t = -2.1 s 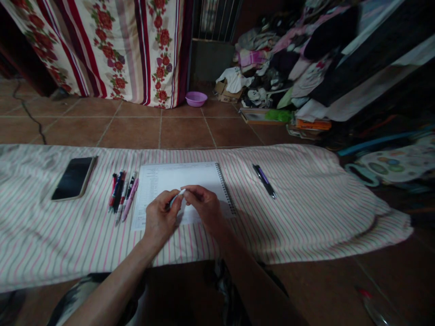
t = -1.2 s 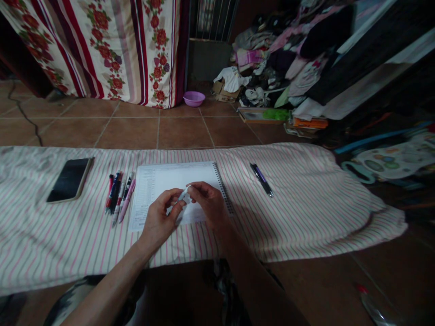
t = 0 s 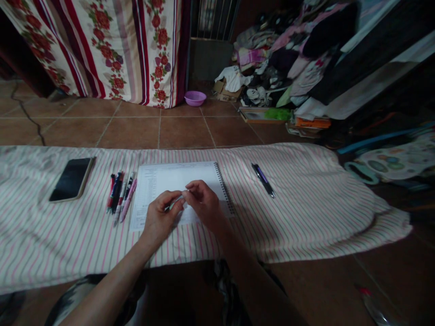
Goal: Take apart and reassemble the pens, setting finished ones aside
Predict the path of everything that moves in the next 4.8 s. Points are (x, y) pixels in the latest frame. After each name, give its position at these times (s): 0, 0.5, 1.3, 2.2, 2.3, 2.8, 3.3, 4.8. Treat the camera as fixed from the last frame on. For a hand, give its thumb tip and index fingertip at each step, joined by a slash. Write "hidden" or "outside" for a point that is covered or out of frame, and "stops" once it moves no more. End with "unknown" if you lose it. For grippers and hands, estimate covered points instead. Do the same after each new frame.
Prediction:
white and green patterned pen: (173, 204) (173, 203) (174, 201) (175, 207) (175, 206) (176, 208) (176, 208) (178, 215)
right hand: (185, 194)/(187, 191) (188, 194)/(186, 192) (190, 193)/(185, 186) (186, 194)/(195, 208) (188, 193)/(192, 204) (187, 199)/(188, 200) (189, 193)/(190, 204) (189, 197)/(184, 196)

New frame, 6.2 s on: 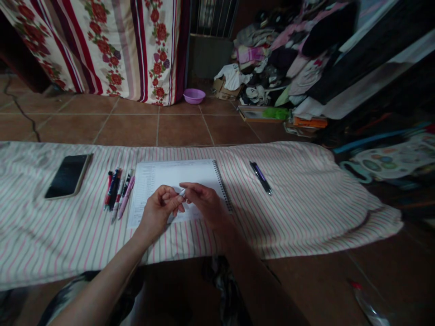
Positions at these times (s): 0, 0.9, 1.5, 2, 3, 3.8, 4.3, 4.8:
white and green patterned pen: (175, 209) (172, 212) (176, 209) (177, 205) (179, 198) (181, 199) (179, 198) (180, 201)
left hand: (186, 197)/(176, 199) (183, 195)/(176, 199) (181, 193)/(185, 198) (183, 199)/(189, 205) (185, 197)/(185, 205) stops
right hand: (185, 191)/(180, 187) (185, 190)/(177, 187) (190, 186)/(187, 186) (192, 185)/(188, 181) (192, 182)/(187, 179) (193, 183)/(187, 181) stops

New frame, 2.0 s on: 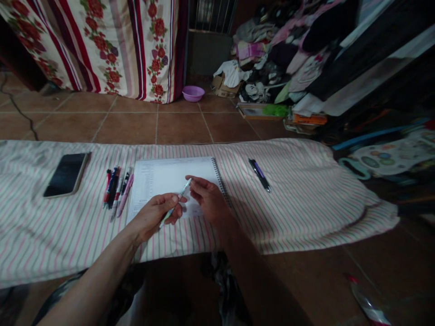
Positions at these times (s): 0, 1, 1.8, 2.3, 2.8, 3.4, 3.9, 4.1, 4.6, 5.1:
white and green patterned pen: (176, 202) (178, 196) (180, 196) (178, 195) (179, 198) (193, 186) (194, 187) (193, 187) (197, 191) (199, 188)
left hand: (182, 196)/(188, 202) (184, 195)/(184, 202) (186, 196)/(185, 205) (183, 195)/(182, 202) (185, 195)/(184, 204) (184, 200)/(189, 190) (186, 203)/(189, 193) (187, 202)/(189, 193) (191, 215)/(196, 197) (188, 211)/(196, 200)
right hand: (190, 182)/(187, 178) (191, 180)/(186, 176) (192, 181)/(186, 179) (189, 181)/(185, 180) (189, 181)/(185, 181) (209, 170)/(207, 169) (208, 170)/(208, 169) (207, 170)/(207, 169) (209, 170)/(207, 166) (211, 169)/(210, 165)

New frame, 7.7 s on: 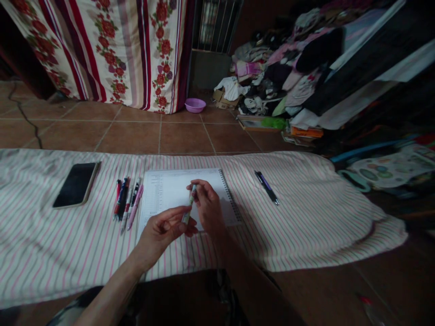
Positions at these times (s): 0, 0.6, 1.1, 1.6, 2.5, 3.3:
white and green patterned pen: (189, 206) (190, 216) (203, 200) (213, 201) (193, 209) (192, 206)
left hand: (186, 224)/(190, 208) (194, 259)/(202, 246) (189, 257)/(201, 265) (186, 238)/(192, 244) (185, 258)/(194, 248) (185, 258)/(193, 246)
right hand: (198, 185)/(193, 183) (179, 209)/(174, 197) (196, 192)/(187, 191) (197, 193)/(196, 191) (178, 215)/(175, 218) (179, 216)/(177, 219)

